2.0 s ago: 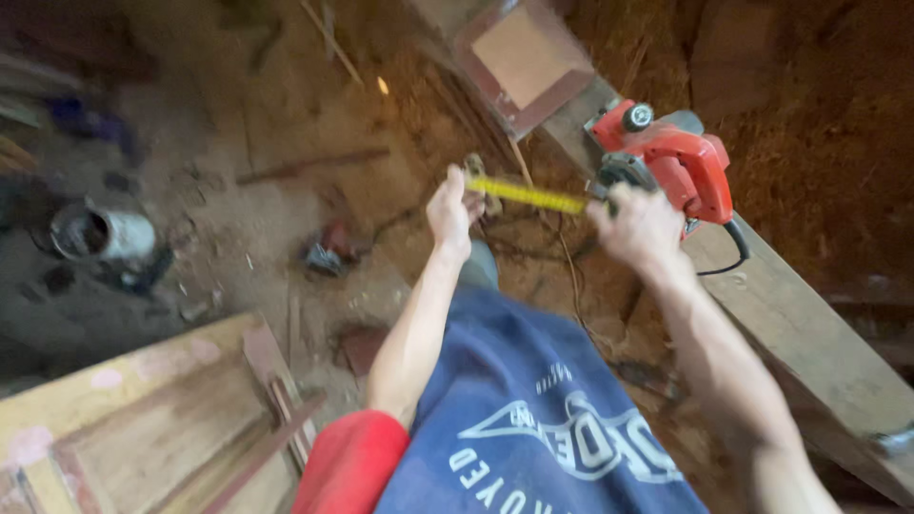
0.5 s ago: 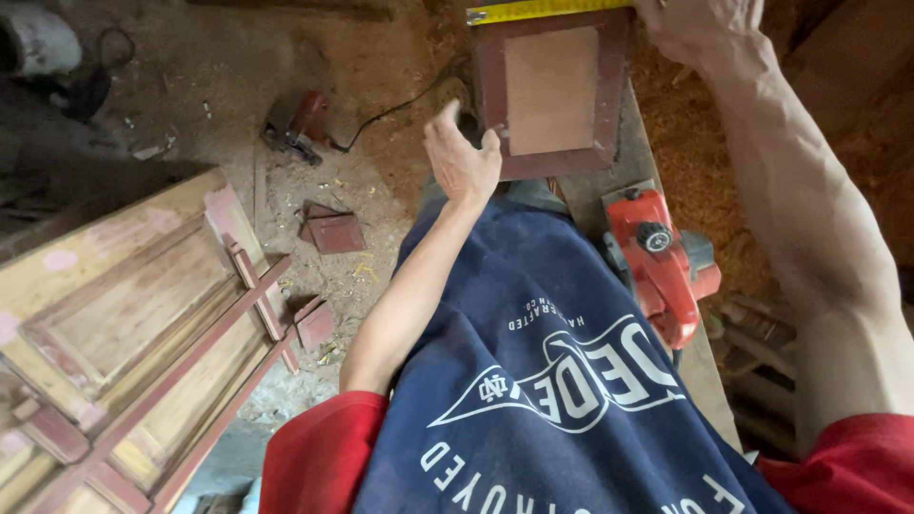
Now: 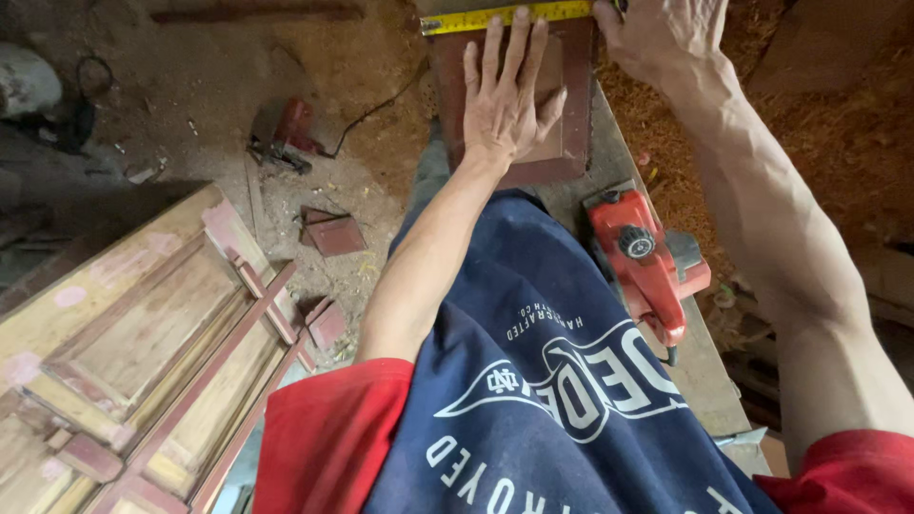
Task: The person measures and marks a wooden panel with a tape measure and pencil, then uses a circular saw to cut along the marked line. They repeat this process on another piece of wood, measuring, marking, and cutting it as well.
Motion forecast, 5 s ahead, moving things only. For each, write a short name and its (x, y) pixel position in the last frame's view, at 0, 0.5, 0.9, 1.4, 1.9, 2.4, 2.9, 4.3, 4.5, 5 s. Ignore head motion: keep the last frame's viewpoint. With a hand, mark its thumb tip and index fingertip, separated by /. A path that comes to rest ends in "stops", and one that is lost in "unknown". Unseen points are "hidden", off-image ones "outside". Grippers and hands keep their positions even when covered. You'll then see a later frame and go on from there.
yellow and black tape measure: (614, 6) (601, 3) (611, 23) (615, 19) (612, 35) (617, 25) (615, 18) (614, 17) (617, 50) (668, 28)
small wooden panel with dark red border: (514, 94) (514, 94) (514, 94) (514, 94) (514, 94) (514, 94) (514, 94) (514, 94) (514, 94) (481, 93)
black pencil: hidden hidden hidden (641, 42) (660, 24) (637, 68) (637, 66) (633, 63) (669, 62) (716, 11)
left hand: (563, 89)/(540, 24) (557, 89)/(550, 16) (551, 90)/(550, 16) (549, 97)/(548, 18) (551, 98)/(554, 17) (547, 101)/(556, 18) (552, 102)/(561, 19) (557, 105)/(560, 23) (555, 113)/(560, 30) (443, 124)/(404, 90)

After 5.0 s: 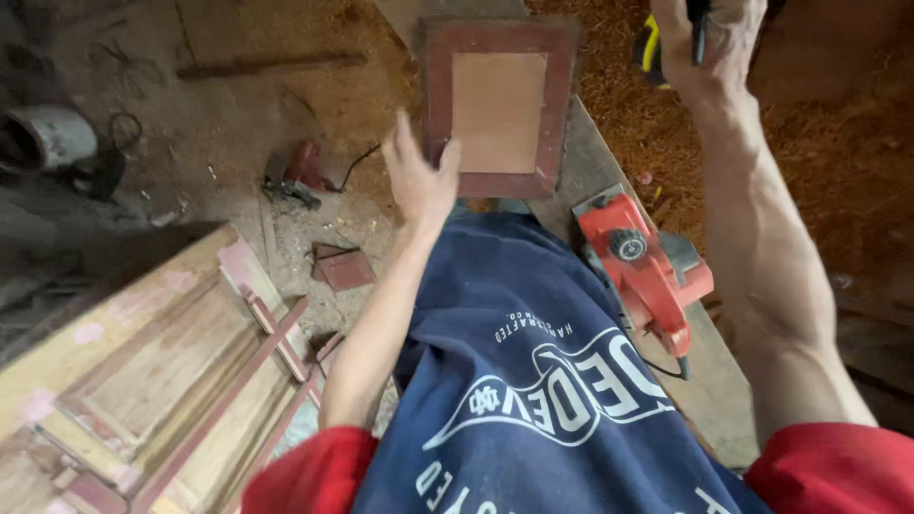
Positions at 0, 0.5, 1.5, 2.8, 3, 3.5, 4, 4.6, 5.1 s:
yellow and black tape measure: (657, 49) (612, 157) (582, 112) (560, 92) (560, 89) (550, 87) (548, 83) (567, 92) (537, 161)
small wooden panel with dark red border: (497, 110) (458, 72) (451, 105) stops
black pencil: (698, 31) (615, 128) (589, 99) (581, 112) (591, 127) (578, 107) (577, 102) (631, 80) (545, 121)
left hand: (461, 147)/(425, 119) (431, 145)/(407, 118) (445, 146)/(417, 140) (488, 152)/(511, 97) (486, 150)/(511, 97) (485, 149)/(509, 96) (481, 152)/(508, 97) (485, 149)/(512, 91) (421, 183)/(410, 157)
right hand: (660, 1)/(662, 6) (585, 135)/(585, 129) (568, 100)/(573, 91) (564, 91)/(553, 59) (563, 109)/(550, 98) (547, 104)/(547, 100) (545, 100)/(546, 96) (581, 73)/(583, 51) (529, 153)/(515, 110)

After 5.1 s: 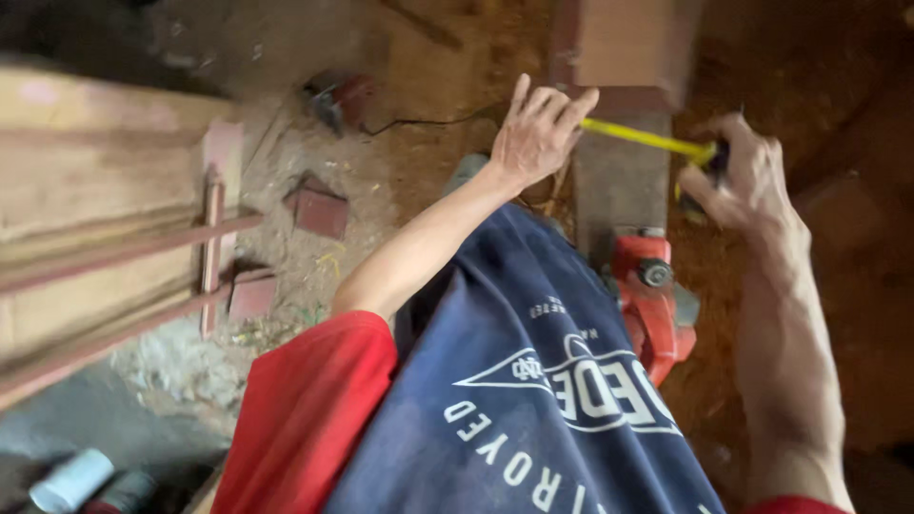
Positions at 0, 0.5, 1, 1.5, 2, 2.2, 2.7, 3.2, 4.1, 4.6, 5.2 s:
yellow and black tape measure: (707, 174) (466, 235) (429, 133) (430, 40) stops
black pencil: (721, 160) (570, 84) (503, 51) (464, 31) (440, 86) (424, 123) (599, 148) (636, 125) (653, 113) (664, 105) (661, 98)
long reddish wooden strip: (421, 21) (421, 21) (421, 21) outside outside outside outside outside outside outside outside
left hand: (572, 136)/(592, 104) (390, 149)/(342, 106) (405, 135)/(402, 132) (431, 113)/(429, 116) (416, 130)/(413, 128) (397, 122)/(405, 123) (579, 29)/(575, 2) (626, 46)/outside (640, 35)/outside (653, 22)/outside (650, 16)/outside
right hand: (686, 175)/(702, 135) (467, 224)/(464, 190) (428, 118)/(453, 115) (453, 49)/(459, 35) (427, 56)/(433, 59) (417, 102)/(430, 102) (578, 119)/(599, 122) (617, 105)/(637, 105) (643, 98)/(649, 92) (654, 89)/(659, 85) (650, 87)/(656, 79)

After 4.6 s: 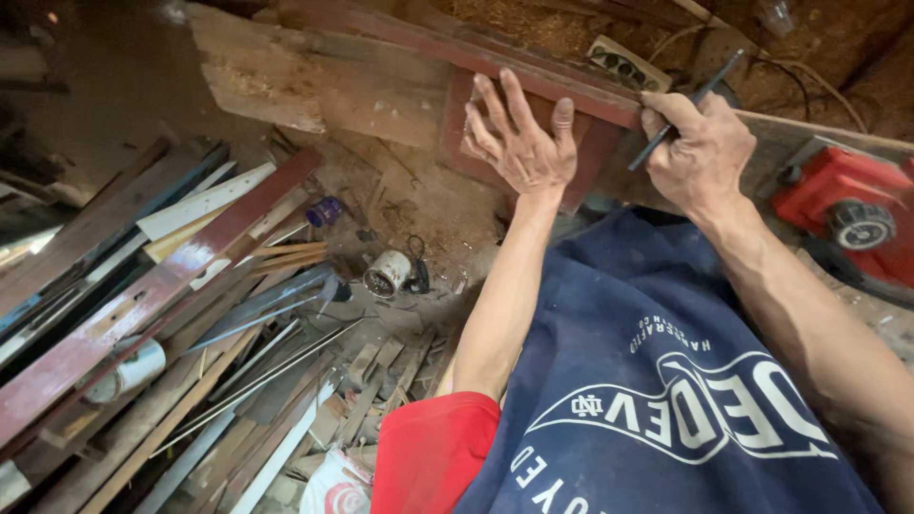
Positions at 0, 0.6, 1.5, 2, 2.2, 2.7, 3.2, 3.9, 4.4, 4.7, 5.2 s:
black pencil: (687, 110) (675, 108) (685, 131) (655, 64) (572, 25) (582, 66) (654, 98) (762, 136) (584, 250) (554, 320) (454, 301)
long reddish wooden strip: (464, 54) (471, 60) (506, 68) (529, 61) (511, 52) (544, 74) (564, 94) (555, 48) (476, 141) (425, 281) (466, 232)
left hand: (565, 104)/(504, 71) (555, 104)/(494, 71) (577, 114)/(521, 78) (590, 118)/(540, 73) (594, 123)/(544, 80) (600, 126)/(546, 83) (601, 128)/(547, 83) (616, 96)/(559, 50) (530, 228)/(509, 221) (528, 316)/(518, 314) (552, 367)/(550, 362)
right hand: (652, 115)/(651, 106) (647, 118)/(639, 107) (655, 136)/(653, 125) (626, 75)/(618, 60) (550, 36)/(541, 26) (565, 79)/(560, 75) (623, 104)/(620, 100) (722, 134)/(726, 124) (629, 286)/(631, 271) (584, 335)/(581, 327) (521, 299)/(509, 278)

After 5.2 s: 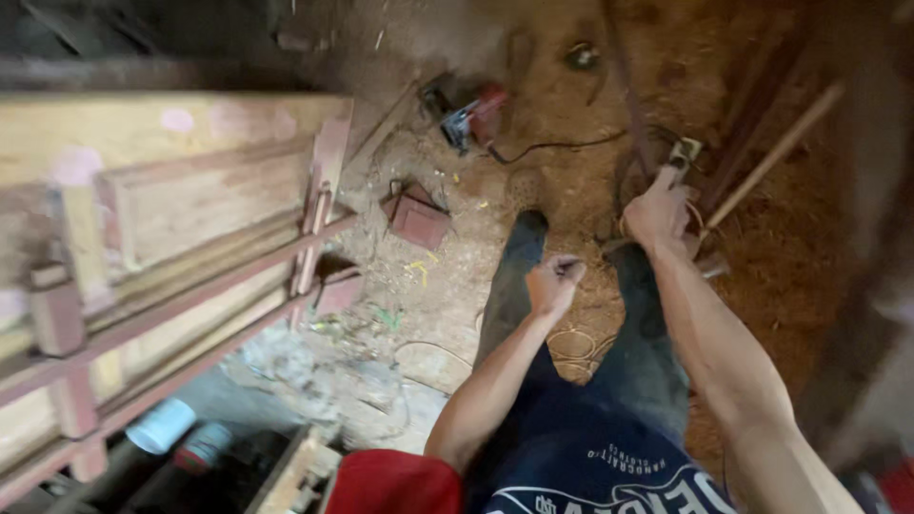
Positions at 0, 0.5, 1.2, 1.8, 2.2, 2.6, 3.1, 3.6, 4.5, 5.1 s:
black pencil: (590, 117) (503, 26) (503, 26) hidden hidden hidden hidden hidden hidden hidden
long reddish wooden strip: (626, 86) outside outside outside outside outside outside hidden hidden hidden
red and grey circular saw: (466, 114) (446, 101) (538, 141) (727, 264) outside outside outside outside outside outside
left hand: (579, 263)/(573, 257) (543, 237)/(544, 235) (504, 241)/(510, 233) (596, 216)/(592, 207) (842, 112)/(820, 93) outside outside outside outside outside
right hand: (635, 198)/(656, 175) (455, 162)/(451, 149) (486, 157)/(505, 123) (804, 447)/(845, 390) outside outside outside outside outside outside

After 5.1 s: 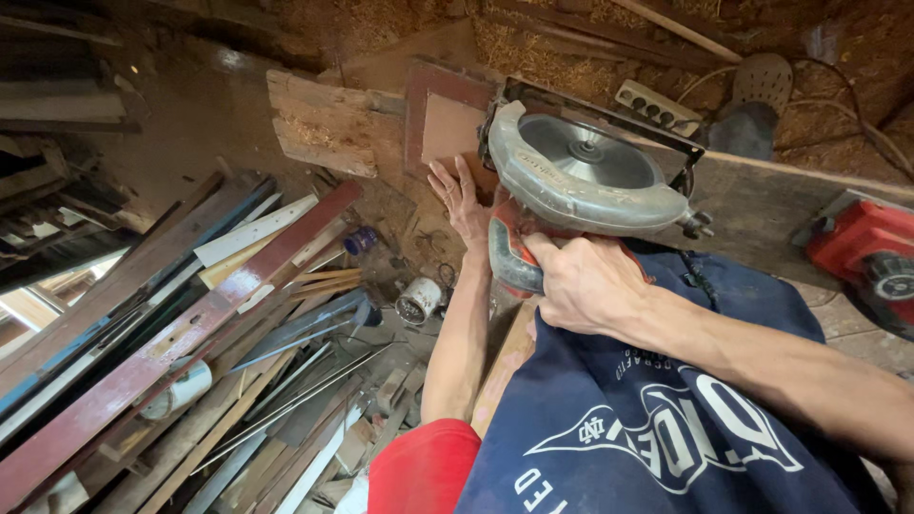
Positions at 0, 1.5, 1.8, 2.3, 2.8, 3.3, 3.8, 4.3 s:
red and grey circular saw: (583, 180) (536, 159) (533, 157) (533, 149) (531, 142) (531, 139) (526, 130) (511, 123)
left hand: (506, 183)/(460, 157) (492, 188)/(465, 162) (508, 186)/(473, 154) (523, 189)/(485, 157) (522, 177)/(469, 177) (529, 179)/(482, 182) stops
right hand: (536, 301)/(535, 249) (509, 273)/(497, 234) (504, 272)/(496, 233) (504, 261)/(491, 229) (503, 253)/(489, 224) (496, 249)/(486, 218) (491, 242)/(479, 206) (459, 233)/(464, 198)

